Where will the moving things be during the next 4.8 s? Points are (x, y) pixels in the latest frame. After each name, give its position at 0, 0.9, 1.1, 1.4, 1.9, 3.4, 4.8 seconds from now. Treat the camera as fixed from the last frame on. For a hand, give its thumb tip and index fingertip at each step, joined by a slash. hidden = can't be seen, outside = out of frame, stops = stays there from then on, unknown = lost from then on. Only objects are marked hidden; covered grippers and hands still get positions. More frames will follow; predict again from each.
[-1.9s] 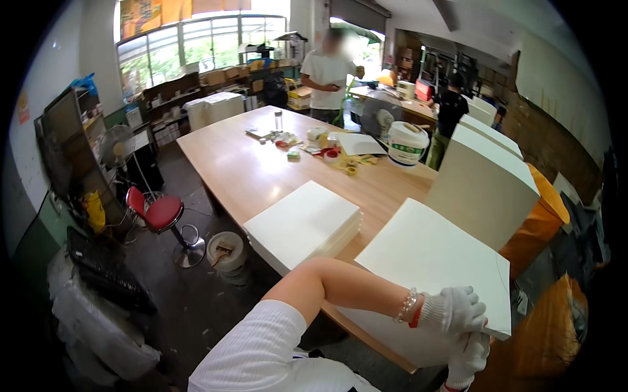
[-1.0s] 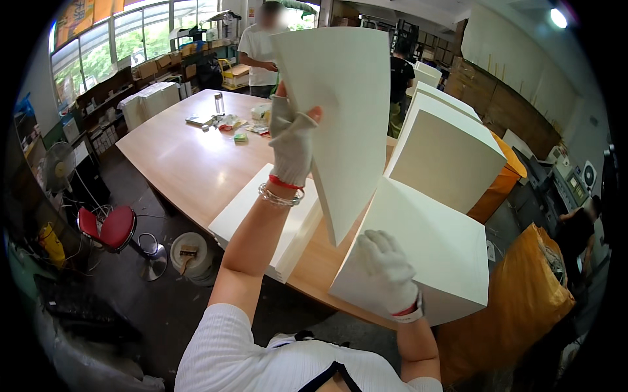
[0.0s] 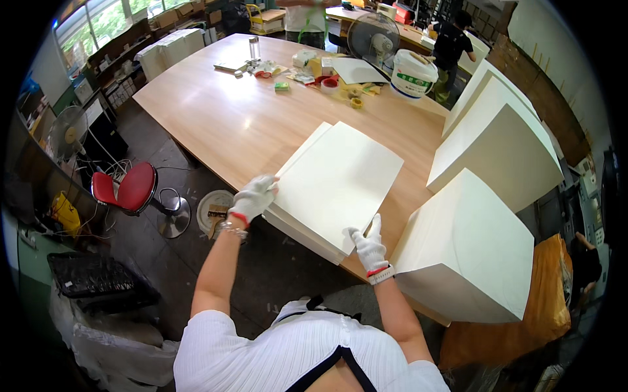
batch of white paper sheets: (337, 182) (331, 183) (331, 184) (331, 185) (334, 186) (434, 221) (434, 221)
left hand: (274, 191)/(275, 178) (257, 206)/(263, 200) (255, 206)/(262, 200) (257, 207)/(261, 199) (284, 180)/(275, 172) (494, 288)/(499, 287) (495, 296)/(511, 290)
right hand: (353, 227)/(369, 217) (329, 259)/(343, 236) (329, 259)/(343, 236) (330, 257)/(344, 235) (410, 301)/(415, 286) (527, 291)/(537, 284) (529, 290)/(537, 287)

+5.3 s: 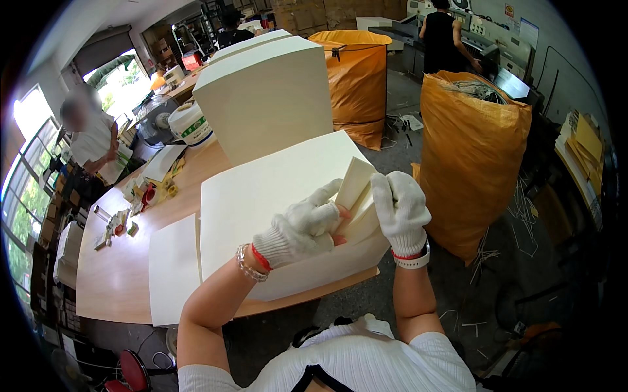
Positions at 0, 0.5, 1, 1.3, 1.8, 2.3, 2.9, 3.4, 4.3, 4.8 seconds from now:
right hand: (378, 187)/(377, 176) (375, 181)/(381, 189) (375, 182)/(379, 184) (375, 182)/(386, 192) stops

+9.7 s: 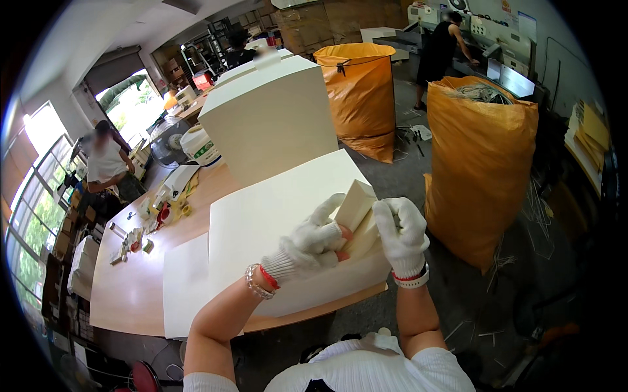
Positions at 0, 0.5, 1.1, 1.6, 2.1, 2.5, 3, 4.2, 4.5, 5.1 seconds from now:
batch of white paper sheets: (286, 218) (284, 215) (239, 177) (145, 209) (150, 201) (187, 280) (191, 289) (186, 288) (180, 283) (180, 283)
left hand: (343, 253)/(347, 234) (353, 243)/(363, 217) (229, 193)/(208, 150) (117, 244)/(102, 233) (160, 271)/(125, 263) (168, 311)/(160, 301) (186, 333)/(178, 321) (184, 336)/(179, 331) (182, 328)/(170, 315) (321, 271)/(322, 257)
right hand: (377, 210)/(380, 210) (362, 244)/(359, 232) (355, 236)/(352, 222) (244, 307)/(231, 279) (198, 305)/(200, 275) (210, 292)/(215, 281) (228, 332)/(221, 310) (228, 334)/(220, 317) (274, 330)/(270, 315) (387, 232)/(394, 233)

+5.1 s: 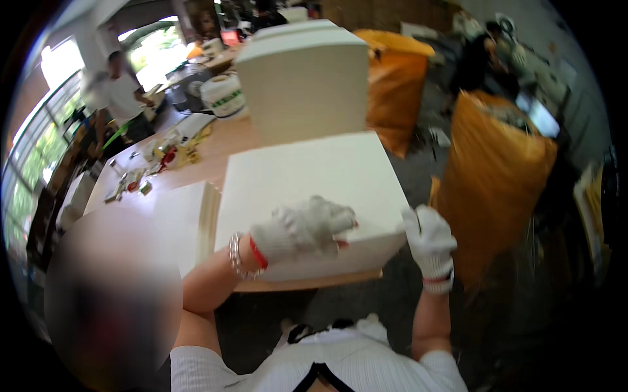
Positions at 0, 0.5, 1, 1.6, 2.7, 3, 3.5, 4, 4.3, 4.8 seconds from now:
left hand: (338, 241)/(343, 227) (353, 225)/(354, 223) (344, 225)/(346, 221) (349, 231)/(354, 209) (355, 232)/(368, 214) (344, 232)/(367, 210) (349, 231)/(370, 213) (347, 227)/(368, 212) (356, 231)/(368, 215) (352, 233)/(372, 210)
right hand: (408, 218)/(414, 222) (386, 187)/(406, 202) (404, 189)/(403, 177) (410, 193)/(411, 180) (405, 189)/(407, 180) (404, 191)/(406, 181) (403, 190)/(406, 188) stops

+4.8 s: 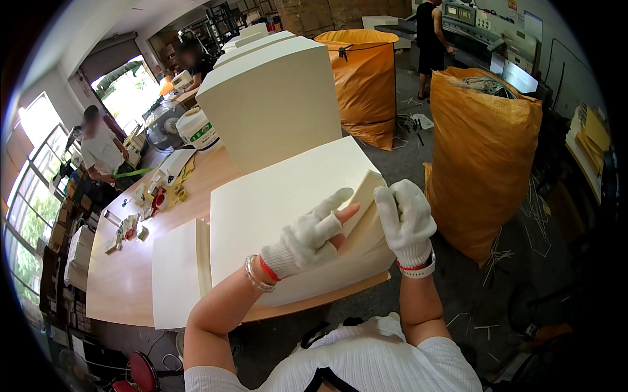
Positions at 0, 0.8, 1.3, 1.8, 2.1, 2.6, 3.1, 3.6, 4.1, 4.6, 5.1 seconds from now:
left hand: (340, 248)/(354, 222) (338, 241)/(351, 227) (340, 245)/(349, 228) (342, 245)/(351, 224) (337, 245)/(352, 229) (342, 245)/(354, 227) (340, 240)/(357, 227) (341, 242)/(349, 230) (344, 246)/(350, 231) (347, 249)/(351, 231) (339, 243)/(345, 236)
right hand: (382, 194)/(382, 192) (380, 192)/(386, 199) (382, 192)/(387, 200) (384, 194)/(387, 197) (382, 190)/(389, 203) (382, 191)/(388, 202) (384, 192)/(388, 200) (385, 193)/(390, 200) stops

